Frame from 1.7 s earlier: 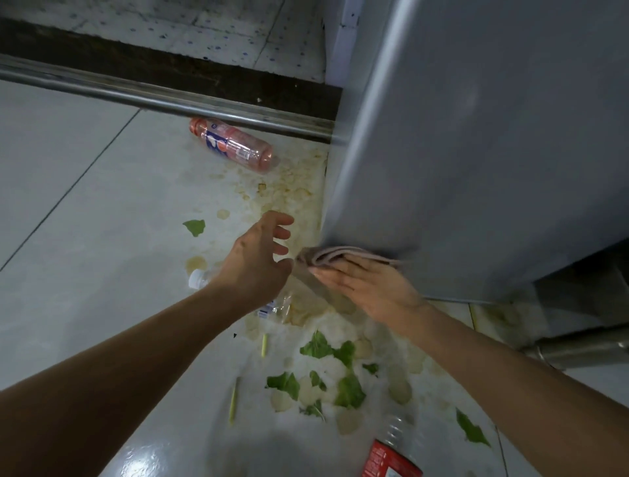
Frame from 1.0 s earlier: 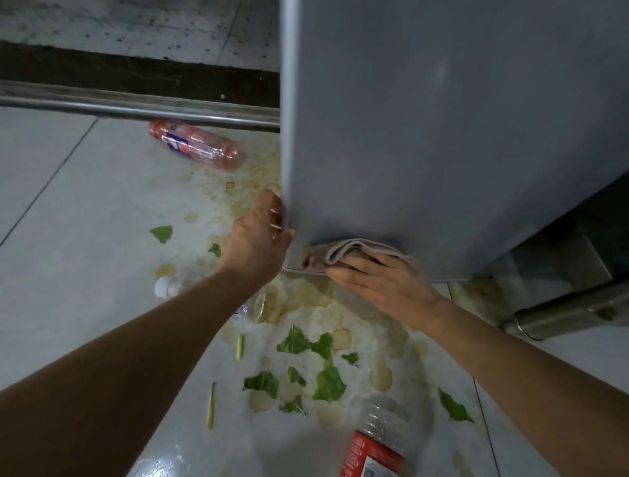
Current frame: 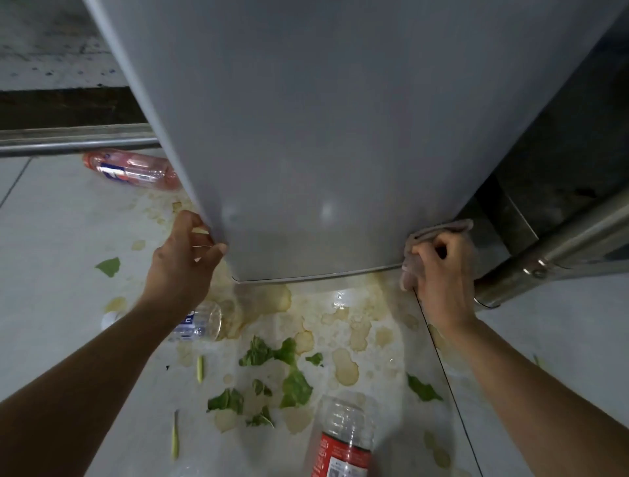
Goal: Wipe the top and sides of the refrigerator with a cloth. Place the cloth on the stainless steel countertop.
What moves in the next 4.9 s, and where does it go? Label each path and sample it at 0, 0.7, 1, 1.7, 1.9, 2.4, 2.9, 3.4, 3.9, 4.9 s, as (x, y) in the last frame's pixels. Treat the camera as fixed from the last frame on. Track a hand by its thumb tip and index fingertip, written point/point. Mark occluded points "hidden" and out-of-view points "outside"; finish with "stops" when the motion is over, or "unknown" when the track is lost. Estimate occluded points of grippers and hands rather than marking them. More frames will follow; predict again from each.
brown cleaning cloth: (429, 246) (407, 268) (376, 273) (350, 280) (305, 286) (234, 306) (207, 317) (98, 306) hidden hidden
left hand: (223, 242)/(210, 232) (226, 247)/(215, 239) (225, 246)/(214, 238) (223, 247)/(214, 248) (221, 250)/(214, 248) (178, 271)/(201, 238) (141, 292)/(160, 253) outside/(16, 241) unknown
right hand: (415, 268)/(420, 252) (428, 262)/(439, 251) (393, 274)/(395, 262) (373, 274)/(383, 265) (329, 281)/(336, 272) (240, 302)/(256, 286) (218, 303)/(215, 285) (129, 269)/(100, 259) unknown

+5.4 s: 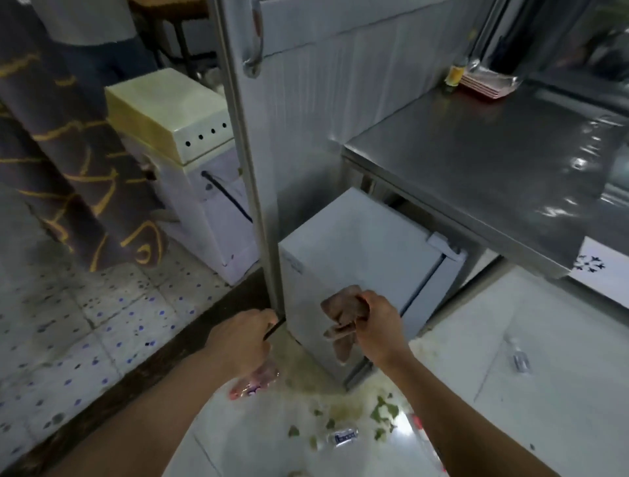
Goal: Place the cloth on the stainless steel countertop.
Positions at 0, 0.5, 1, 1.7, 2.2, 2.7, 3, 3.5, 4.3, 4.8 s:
brown cleaning cloth: (344, 317) (354, 348) (377, 342) (365, 345) (342, 314) (325, 290) (310, 297) (302, 282) (285, 254) (298, 284)
left hand: (272, 338)/(281, 323) (292, 317)/(311, 298) (307, 303)/(325, 278) (320, 291)/(326, 271) (303, 274)/(306, 255) (286, 263)/(289, 244) (282, 262)/(289, 245) (271, 262)/(271, 248) (267, 274)/(263, 257) (274, 283)/(271, 265)
right hand: (364, 313)/(349, 295) (364, 372)/(368, 350) (374, 353)/(382, 347) (362, 346)/(370, 339) (333, 318)/(350, 302) (319, 294)/(323, 278) (309, 308)/(305, 290) (299, 300)/(294, 278) (279, 264)/(281, 249) (299, 295)/(294, 277)

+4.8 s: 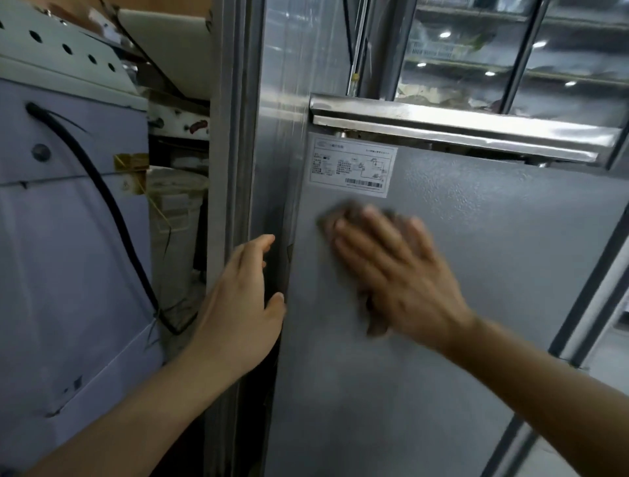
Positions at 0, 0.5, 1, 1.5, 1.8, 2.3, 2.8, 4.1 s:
brown cleaning cloth: (359, 241) (397, 334) (476, 355) (593, 277) (534, 392) (534, 333) (454, 326) (308, 297)
left hand: (282, 288)/(274, 228) (319, 297)/(288, 251) (389, 327)/(408, 263) (382, 331)/(414, 268) (383, 372)/(427, 321) (385, 374)/(428, 321) (299, 376)/(322, 313) (248, 386)/(246, 324)
right hand: (368, 269)/(346, 226) (399, 373)/(375, 331) (462, 392)/(455, 346) (580, 306)/(594, 259) (510, 431)/(515, 387) (499, 359)/(533, 313) (445, 354)/(446, 311) (301, 328)/(288, 290)

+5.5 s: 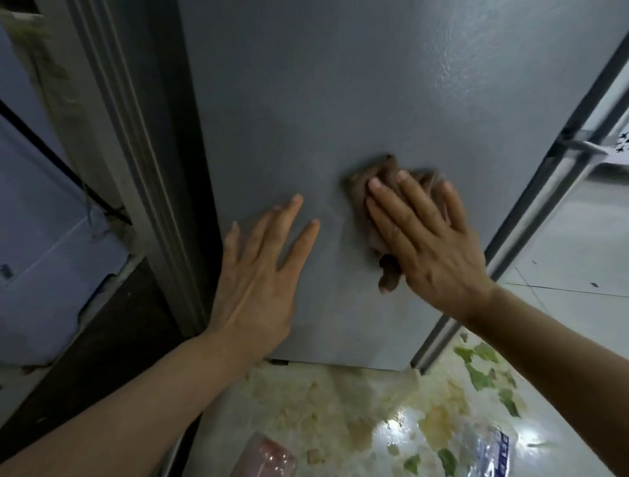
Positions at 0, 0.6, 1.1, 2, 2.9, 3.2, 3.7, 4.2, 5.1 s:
brown cleaning cloth: (393, 202) (459, 244) (454, 286) (427, 297) (310, 322) (310, 279) (269, 292) (253, 330) (275, 344)
left hand: (282, 297)/(305, 220) (281, 286)/(311, 216) (293, 276)/(310, 216) (269, 310)/(295, 258) (230, 317)/(252, 270) (215, 323)/(231, 271) (181, 339)/(198, 283) (179, 365)/(196, 313) (238, 369)/(232, 304)
right hand: (388, 229)/(377, 186) (449, 273)/(434, 240) (447, 322)/(444, 285) (428, 325)/(413, 297) (323, 339)/(298, 333) (317, 326)/(290, 287) (287, 326)/(252, 299) (270, 361)/(244, 345) (286, 377)/(254, 367)

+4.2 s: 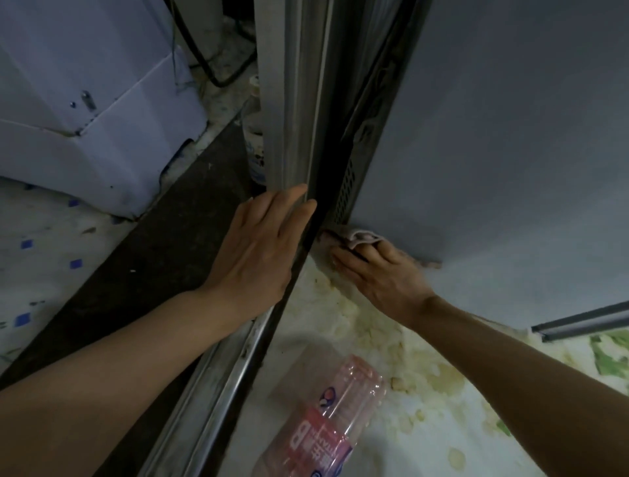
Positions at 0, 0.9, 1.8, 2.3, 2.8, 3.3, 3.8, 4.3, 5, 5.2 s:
brown cleaning cloth: (352, 239) (373, 261) (428, 288) (531, 320) (593, 300) (582, 386) (550, 336) (559, 332) outside outside
left hand: (277, 258)/(303, 202) (337, 279)/(348, 202) (387, 279)/(422, 251) (466, 305)/(508, 287) (491, 306)/(529, 283) (556, 325)/(552, 300) (554, 302)/(606, 289) (562, 293)/outside outside outside
right hand: (365, 278)/(338, 252) (380, 300)/(344, 279) (439, 323)/(403, 304) (570, 375)/(530, 351) (597, 338)/(568, 307) (565, 411)/(575, 367) (540, 335)/(569, 330) (558, 330)/(590, 328) outside outside

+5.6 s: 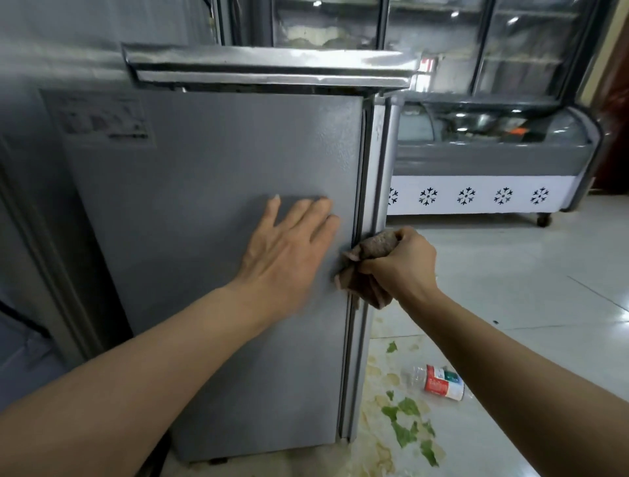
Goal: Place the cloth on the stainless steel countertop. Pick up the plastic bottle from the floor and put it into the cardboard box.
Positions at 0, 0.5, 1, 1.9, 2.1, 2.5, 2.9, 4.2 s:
brown cleaning cloth: (368, 266) (373, 196) (383, 119) outside outside outside outside outside
left hand: (299, 259)/(327, 214) (294, 157)/(309, 78) (307, 128)/(303, 102) (295, 74)/(308, 80) outside outside outside outside
right hand: (360, 263)/(385, 241) (364, 196)/(393, 169) (373, 119)/(386, 94) (401, 24)/(391, 25) outside outside outside outside

